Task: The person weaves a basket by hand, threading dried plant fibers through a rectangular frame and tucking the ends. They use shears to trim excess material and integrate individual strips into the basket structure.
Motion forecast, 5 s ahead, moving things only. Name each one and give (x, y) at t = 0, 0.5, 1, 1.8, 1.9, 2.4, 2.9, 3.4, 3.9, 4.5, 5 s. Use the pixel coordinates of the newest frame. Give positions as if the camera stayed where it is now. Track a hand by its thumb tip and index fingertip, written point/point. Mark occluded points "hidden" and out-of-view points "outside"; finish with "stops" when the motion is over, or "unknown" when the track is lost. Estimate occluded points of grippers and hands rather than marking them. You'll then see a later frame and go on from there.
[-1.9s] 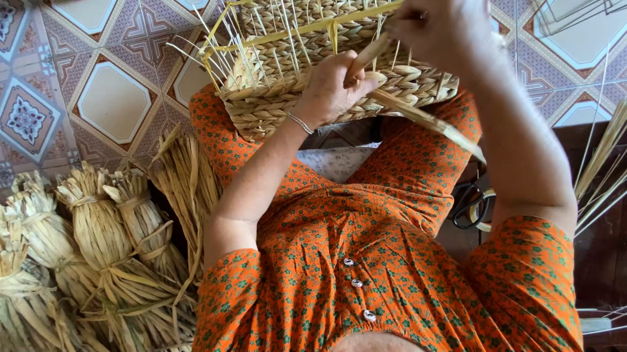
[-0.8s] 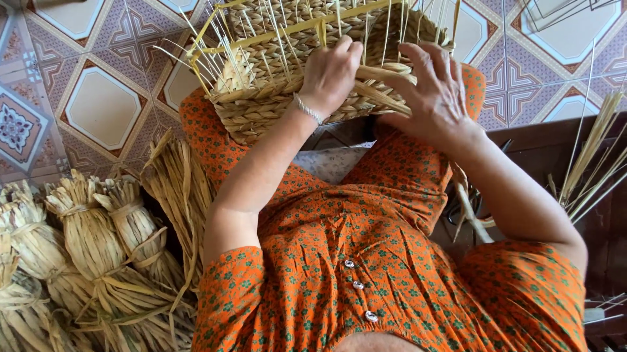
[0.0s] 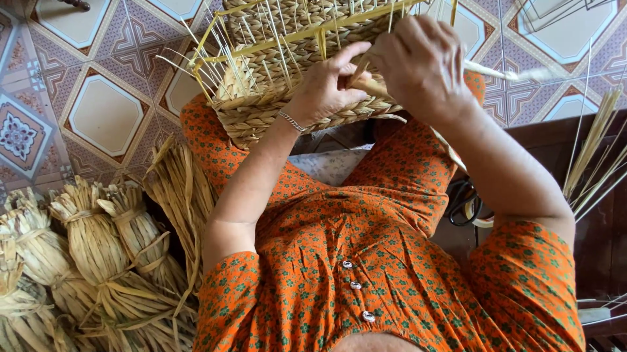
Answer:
dried fiber strip: (436, 137) (384, 64) (382, 76) (414, 94) (428, 97) (490, 31) (477, 92) (414, 70) (408, 52) (402, 66) (419, 71)
dried fiber strip: (470, 66) (424, 143) (421, 143) (514, 33) (398, 58) (398, 84) (398, 83) (420, 62) (438, 90) (406, 81) (434, 62)
left hand: (366, 98)/(369, 46) (366, 71)/(363, 63) (364, 49)/(361, 48) (385, 90)/(378, 75) (383, 67)/(379, 66) (361, 70)/(380, 59) (375, 45)/(373, 33) (379, 61)/(397, 47) (389, 60)/(393, 40) (385, 41)/(384, 42) (392, 50)/(400, 38)
right hand: (379, 50)/(391, 53) (393, 62)/(411, 53) (393, 69)/(403, 58) (407, 47)/(422, 54) (415, 45)/(428, 43) (399, 57)/(418, 54) (410, 59)/(420, 61) (438, 67)/(445, 67) (431, 37)/(433, 35) (418, 59)/(430, 49) (450, 81)/(465, 84)

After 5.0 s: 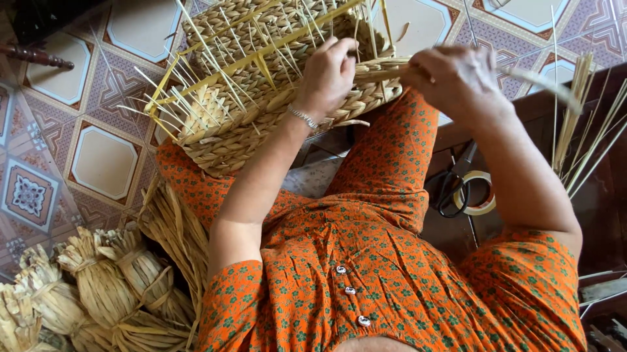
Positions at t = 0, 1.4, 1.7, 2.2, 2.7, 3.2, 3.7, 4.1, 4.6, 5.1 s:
dried fiber strip: (380, 74) (381, 61) (386, 64) (427, 89) (392, 66) (398, 63) (387, 9) (365, 2) (372, 11) hidden
dried fiber strip: (392, 64) (381, 71) (386, 70) (390, 40) (386, 45) (402, 53) (396, 53) (402, 53) (408, 60) hidden
left hand: (353, 58)/(357, 46) (357, 45)/(336, 17) (350, 49)/(359, 31) (386, 70)/(374, 66) (364, 57)/(368, 62) (358, 37)/(373, 9) (375, 40)/(366, 13) (380, 38)/(368, 11) (389, 39)/(384, 47) (387, 18)/(394, 43)
right hand: (408, 81)/(424, 81) (389, 66)/(402, 53) (396, 67)/(396, 60) (410, 28)/(415, 26) (376, 42)/(404, 34) (408, 78)/(414, 59) (407, 20)/(415, 14) (387, 17)/(384, 6) (382, 18)/(389, 12) (402, 27)/(396, 17)

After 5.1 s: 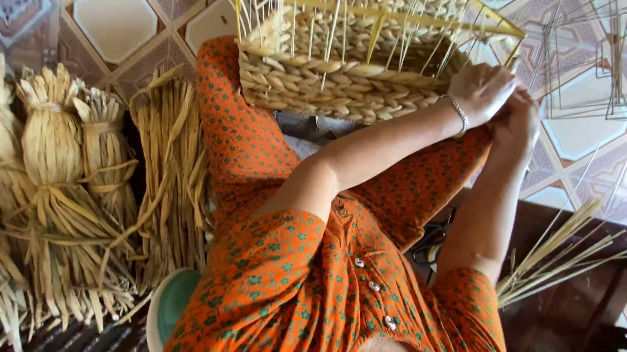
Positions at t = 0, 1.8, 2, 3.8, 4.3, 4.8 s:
rectangular woven basket with yellow frame: (362, 59) (375, 85) (380, 71) (396, 75) hidden hidden
black shears: (430, 246) (430, 246) (430, 246) (390, 84) (384, 75) (389, 87)
left hand: (510, 75)/(496, 99) (349, 0)/outside (352, 1)/outside outside unknown
right hand: (505, 89)/(506, 77) (449, 255)/(459, 260) (464, 263)/(472, 265) (379, 125)/(411, 91) (378, 103)/(405, 75) (397, 113)/(407, 97)

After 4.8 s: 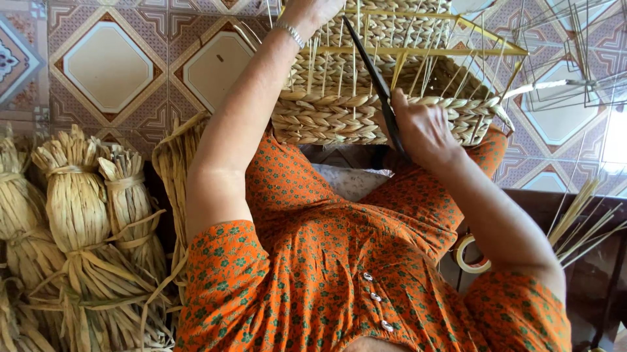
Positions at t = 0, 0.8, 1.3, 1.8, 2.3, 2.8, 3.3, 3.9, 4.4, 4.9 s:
rectangular woven basket with yellow frame: hidden (387, 82) (374, 79) (363, 73) (374, 78) (388, 83) (384, 96) (389, 99) (397, 104) (402, 105)
black shears: (382, 93) (556, 174) (495, 253) (489, 248) (491, 219) stops
dried fiber strip: (534, 87) (534, 87) (534, 87) (534, 87) (495, 100) (451, 115) (398, 133) (361, 112) (382, 129) (373, 134)
dried fiber strip: (503, 115) (503, 115) (503, 115) (503, 115) (503, 115) (503, 115) (334, 148) (371, 112) (389, 90) (389, 97)
right hand: (393, 114)/(399, 98) (518, 182)/(534, 177) (484, 260)/(501, 262) (467, 269)/(495, 258) (545, 173)/(556, 172) (446, 143)/(473, 123) (360, 191)/(356, 160) (405, 114)/(416, 117) (414, 100)/(423, 104) (419, 112)/(426, 110)

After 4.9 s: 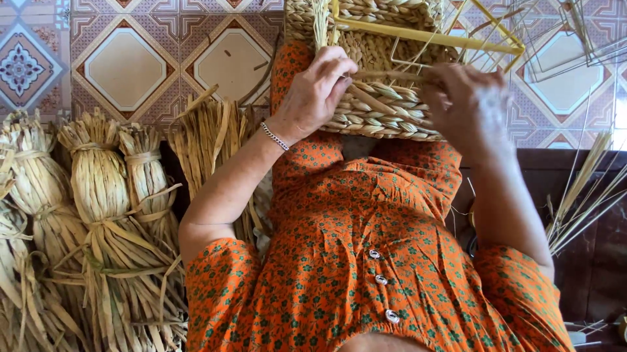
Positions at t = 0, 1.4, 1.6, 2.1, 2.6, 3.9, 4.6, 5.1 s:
rectangular woven basket with yellow frame: (407, 76) (406, 69) (406, 70) (407, 67) (405, 73) (376, 77) (402, 75) (407, 70)
dried fiber strip: (377, 103) (492, 126) (388, 86) (486, 95) (454, 104) (334, 137) (421, 93) (467, 87)
dried fiber strip: (392, 75) (548, 136) hidden hidden hidden (388, 124) (410, 137) (483, 106)
left hand: (352, 77)/(354, 71) (371, 96)/(364, 87) (370, 85)/(369, 80) (356, 80)/(353, 76) (377, 57)/(369, 44) (316, 162)/(305, 152) (357, 85)/(353, 81) (353, 91)/(347, 92)
right hand: (424, 84)/(432, 82) (405, 71)/(409, 74) (404, 79)/(410, 83) (392, 73)/(412, 80) (377, 100)/(368, 80) (355, 132)/(348, 124) (449, 97)/(456, 94) (366, 78)/(380, 80)

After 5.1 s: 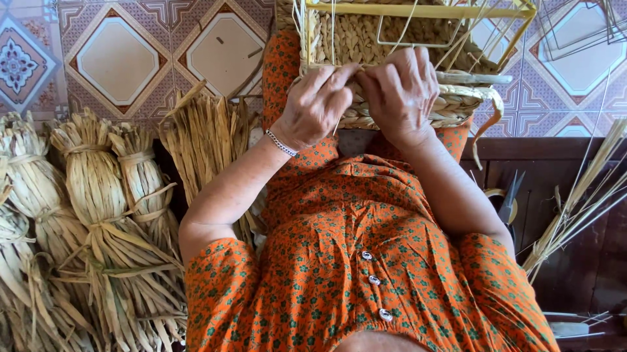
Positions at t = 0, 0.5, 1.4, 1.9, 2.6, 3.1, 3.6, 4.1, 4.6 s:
rectangular woven basket with yellow frame: (402, 61) (403, 62) (401, 67) (405, 64) (410, 63) (404, 67) (398, 73) (387, 65) (391, 71)
dried fiber strip: (460, 78) (455, 80) (417, 85) (511, 90) (477, 92) (492, 117) stops
dried fiber strip: (480, 96) (484, 101) (435, 126) (400, 106) (485, 111) (390, 42) (399, 63) (353, 42) (396, 70)
left hand: (347, 84)/(341, 86) (361, 53)/(370, 41) (384, 81)/(386, 73) (375, 65)/(378, 61) (382, 62)/(385, 16) outside (372, 89)/(378, 86) (367, 61)/(369, 54) (396, 77)/(390, 76)
right hand: (360, 70)/(373, 72) (392, 111)/(401, 102) (435, 79)/(433, 81) (405, 82)/(435, 86) (523, 131)/(523, 131) (394, 117)/(394, 104) (383, 116)/(389, 103) (365, 123)/(363, 106) (372, 121)/(369, 103)

